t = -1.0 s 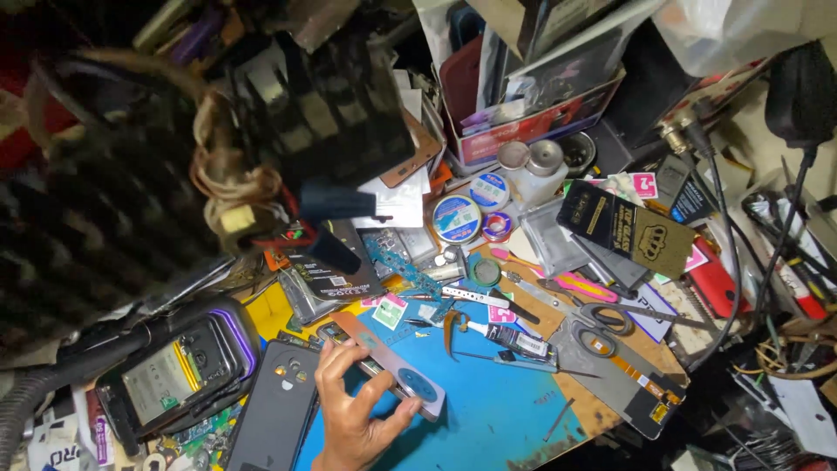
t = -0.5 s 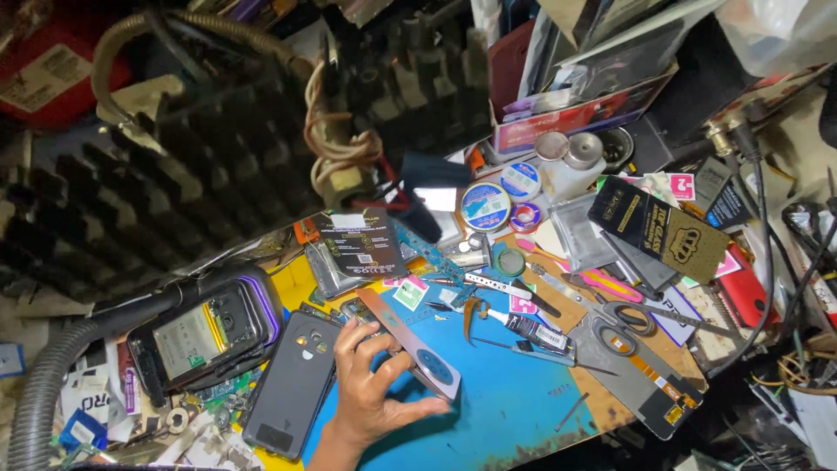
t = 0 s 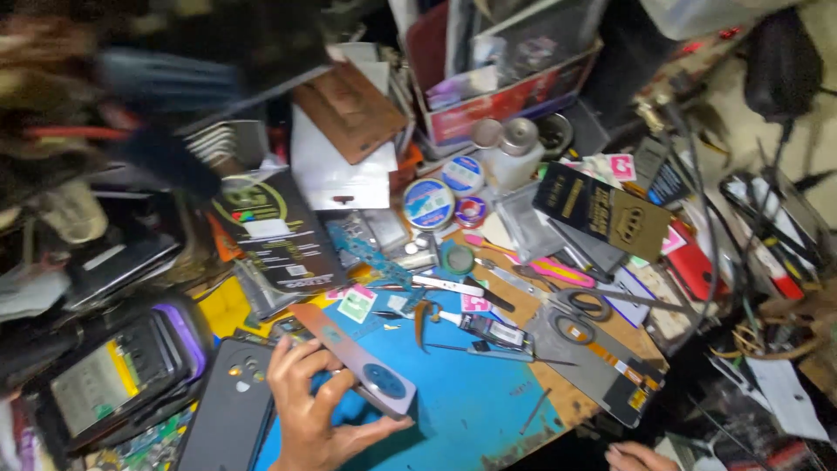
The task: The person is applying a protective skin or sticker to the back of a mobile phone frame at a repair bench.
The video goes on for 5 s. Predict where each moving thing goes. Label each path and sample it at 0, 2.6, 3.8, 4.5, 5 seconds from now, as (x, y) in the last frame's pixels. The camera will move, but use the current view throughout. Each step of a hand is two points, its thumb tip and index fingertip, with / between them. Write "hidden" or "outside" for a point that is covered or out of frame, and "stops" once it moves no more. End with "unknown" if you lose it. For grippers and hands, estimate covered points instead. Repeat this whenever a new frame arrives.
peach and silver phone with round camera: (353, 358) (328, 369) (374, 388) (379, 396) (379, 396)
black and gold screen protector card: (602, 211) (577, 263) (611, 264) (508, 319) (482, 362)
left hand: (406, 412)/(358, 368) (348, 442)/(362, 403) (423, 448)/(414, 406) (419, 401)/(394, 342) (409, 364)/(420, 358)
right hand: (605, 465)/(600, 435) (577, 290)/(604, 255) (599, 312)/(598, 306) (512, 359)/(514, 377) (509, 353)/(516, 321)

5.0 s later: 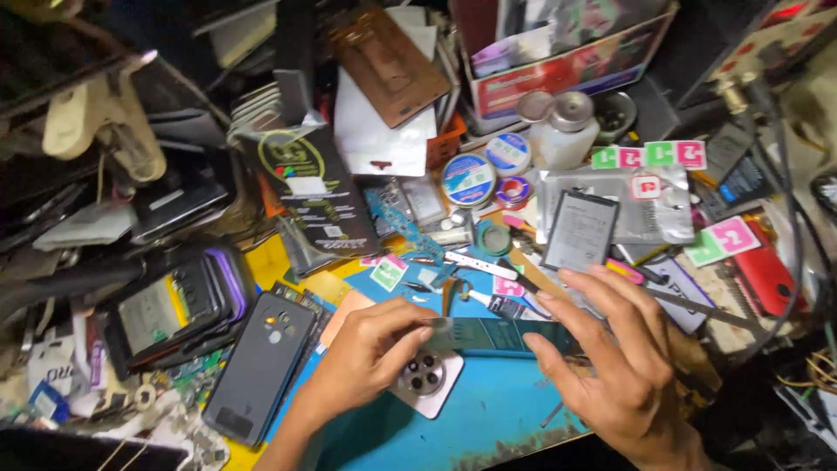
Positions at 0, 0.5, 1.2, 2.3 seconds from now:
black and gold screen protector card: (501, 336) (465, 297) (478, 252) (624, 262)
gray-handled scissors: (591, 319) (591, 319) (584, 321) (609, 383)
left hand: (427, 329)/(440, 326) (407, 313)/(401, 328) (420, 284)/(412, 299) (534, 285)/(506, 303)
right hand: (530, 330)/(541, 297) (608, 341)/(609, 298) (600, 348)/(600, 292) (625, 398)/(580, 350)

